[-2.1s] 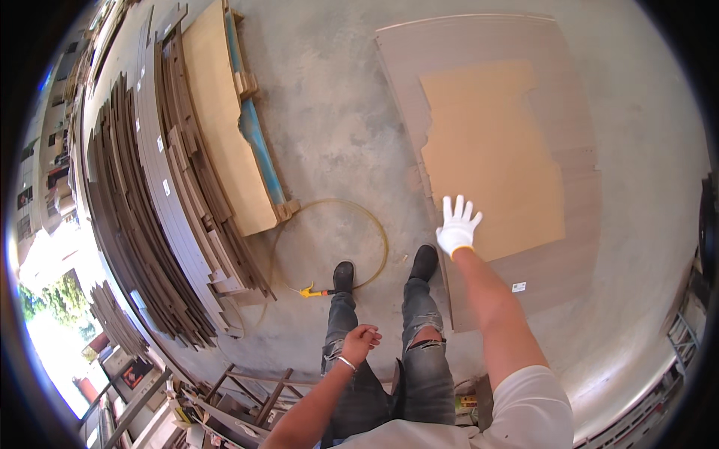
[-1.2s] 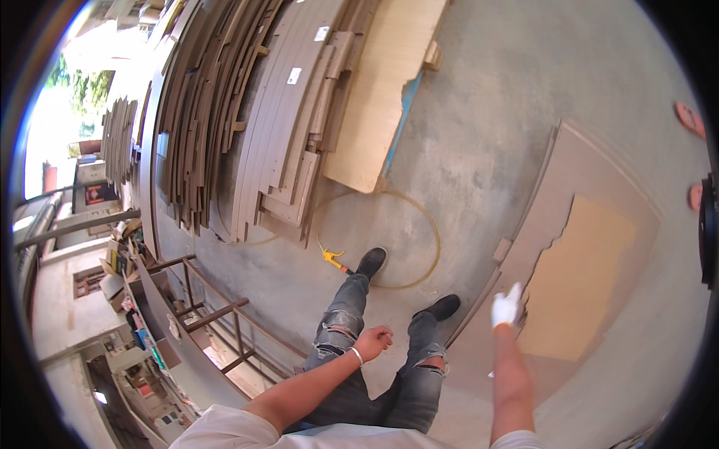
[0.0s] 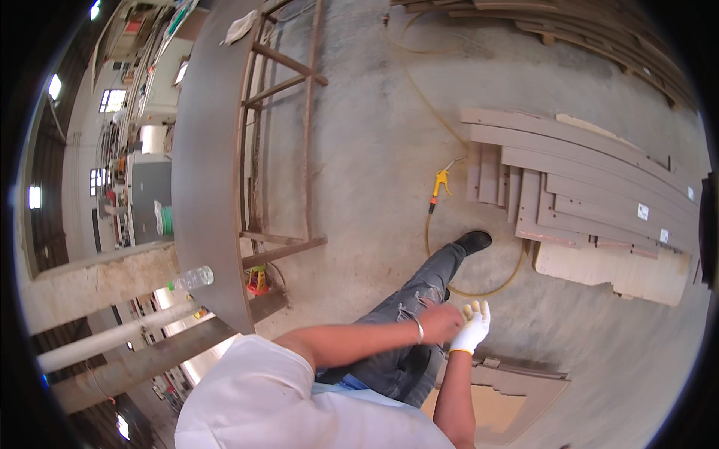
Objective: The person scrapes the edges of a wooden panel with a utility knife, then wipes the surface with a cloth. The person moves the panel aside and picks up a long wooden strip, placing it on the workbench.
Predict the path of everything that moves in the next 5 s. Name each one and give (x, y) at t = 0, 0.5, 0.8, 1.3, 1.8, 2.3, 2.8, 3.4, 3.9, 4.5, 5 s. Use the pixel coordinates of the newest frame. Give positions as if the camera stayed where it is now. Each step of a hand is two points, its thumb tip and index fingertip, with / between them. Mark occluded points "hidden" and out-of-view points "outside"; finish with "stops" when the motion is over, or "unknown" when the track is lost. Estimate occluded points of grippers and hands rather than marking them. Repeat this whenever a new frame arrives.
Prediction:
yellow air blow gun with hose: (440, 182) (440, 182) (440, 182) (442, 196) (538, 305) (615, 297) (575, 276) (568, 265) (579, 273) (582, 286) (607, 283)
long brown wooden strip: (595, 139) (595, 139) (595, 139) (595, 139) (595, 139) (627, 161) (638, 180) (629, 190) (637, 184) (651, 201) (658, 212)
long brown wooden strip: (595, 154) (595, 154) (595, 154) (595, 154) (595, 154) (595, 154) (595, 154) (595, 154) (635, 196) (651, 194) (659, 203)
left hand: (454, 323)/(453, 320) (433, 319)/(432, 319) (396, 278)/(396, 277) (381, 273)/(384, 272) (407, 217)/(415, 208) (500, 139)/(495, 114) (510, 162)/(497, 143) (512, 167)/(508, 137) (510, 159)/(510, 139) (501, 173)/(501, 157) (418, 206)/(428, 200)
right hand: (477, 312)/(484, 302) (453, 295)/(459, 289) (429, 233)/(443, 230) (434, 205)/(444, 206) (521, 311)/(524, 314) (602, 292)/(597, 293) (564, 273)/(560, 275) (554, 264)/(551, 265) (564, 267)/(559, 271) (566, 276)/(562, 278) (598, 272)/(589, 274)

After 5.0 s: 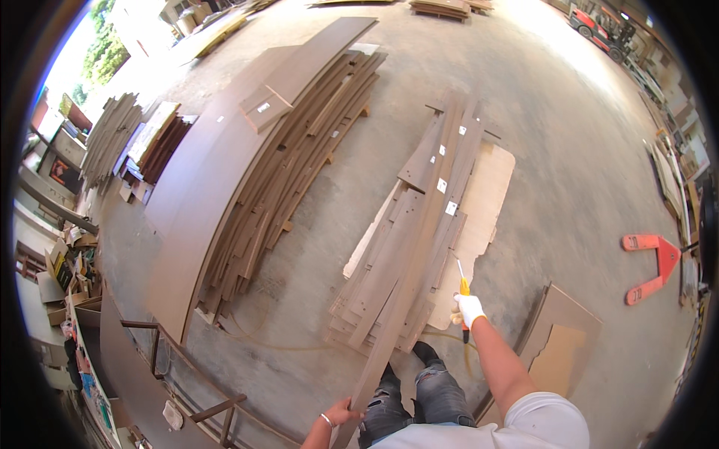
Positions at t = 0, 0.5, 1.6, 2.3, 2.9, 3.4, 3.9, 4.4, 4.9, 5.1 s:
yellow air blow gun with hose: (464, 288) (466, 267) (430, 215) outside outside (319, 429) (327, 421) (336, 427) (348, 422) (341, 432)
long brown wooden strip: (424, 241) (446, 247) (409, 306) outside outside outside outside outside outside outside
long brown wooden strip: (419, 233) (435, 237) (399, 289) (277, 439) outside outside outside outside outside outside
crumpled beige cloth: (173, 414) (173, 414) (173, 414) (173, 414) (173, 414) (173, 414) (173, 414) (178, 445) outside outside
left hand: (363, 414)/(363, 404) (369, 432)/(366, 423) outside outside outside outside outside outside outside outside
right hand: (454, 295)/(455, 299) (445, 276)/(446, 285) (413, 227)/(409, 227) outside outside (340, 441)/(316, 424) (345, 432)/(328, 421) (351, 439)/(339, 429) (359, 432)/(351, 423) (359, 441)/(345, 431)

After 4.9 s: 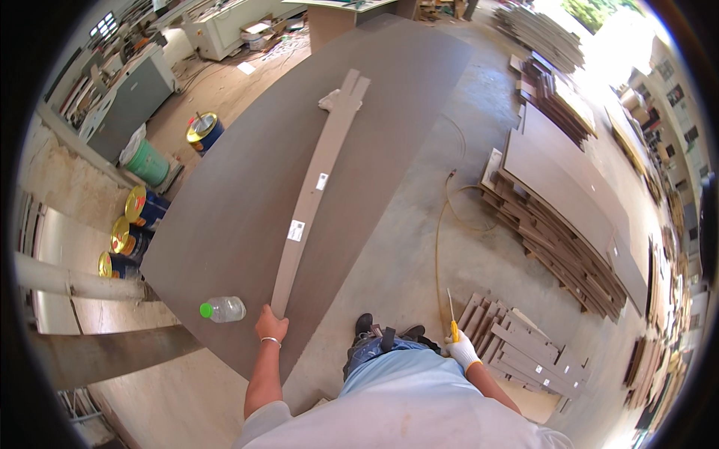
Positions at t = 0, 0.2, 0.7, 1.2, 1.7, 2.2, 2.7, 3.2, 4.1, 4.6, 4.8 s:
yellow air blow gun with hose: (455, 331) (452, 327) (465, 341) (463, 359) (467, 358) (467, 385) (468, 406) (474, 413) (510, 395) (517, 379) (521, 380)
long brown wooden strip: (284, 277) (299, 282) (298, 258) (307, 269) (308, 261) (281, 253) stops
long brown wooden strip: (291, 277) (305, 281) (304, 262) (291, 262) (296, 250) (273, 249) stops
long brown wooden strip: (526, 349) (526, 349) (526, 349) (526, 349) (526, 349) (526, 349) (526, 349) (534, 356) (542, 370) (517, 380) (514, 383)
left hand: (285, 319)/(270, 309) (296, 319)/(281, 306) (292, 286)/(280, 275) (302, 301)/(288, 289) (301, 284)/(285, 264) (278, 270)/(266, 252) (363, 294)/(361, 279) (470, 321)/(478, 308) (411, 346)/(410, 331) (353, 362)/(355, 346) (362, 387)/(363, 367)
right hand: (445, 341)/(448, 331) (444, 345)/(446, 329) (454, 358)/(460, 337) (452, 373)/(457, 354) (455, 371)/(463, 354) (457, 392)/(464, 379) (463, 410)/(463, 405) (474, 413)/(469, 413) (506, 393)/(501, 394) (516, 374)/(510, 373) (518, 372)/(517, 369)

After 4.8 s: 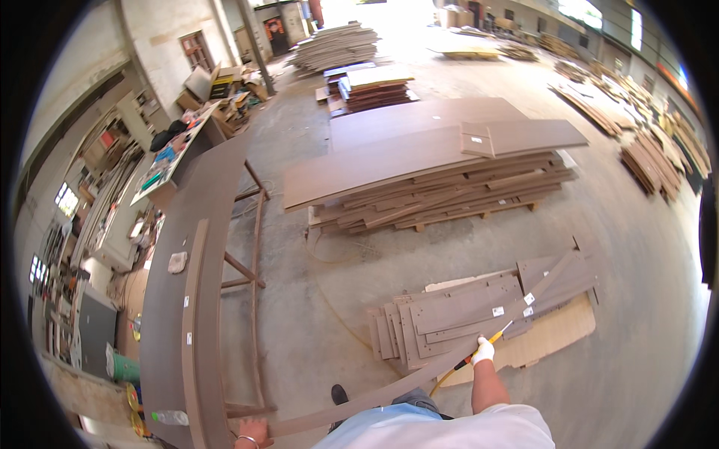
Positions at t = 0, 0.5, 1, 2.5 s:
yellow air blow gun with hose: (494, 338) (412, 306) (344, 354) (447, 424)
long brown wooden strip: (447, 361) (378, 342) (229, 381) hidden
left hand: (277, 438)/(268, 422) (364, 377)/(350, 366) (249, 409)/(239, 407) (440, 355)/(441, 330)
right hand: (481, 336)/(481, 333) (395, 319)/(397, 310) (344, 372)/(340, 357) (442, 427)/(444, 423)

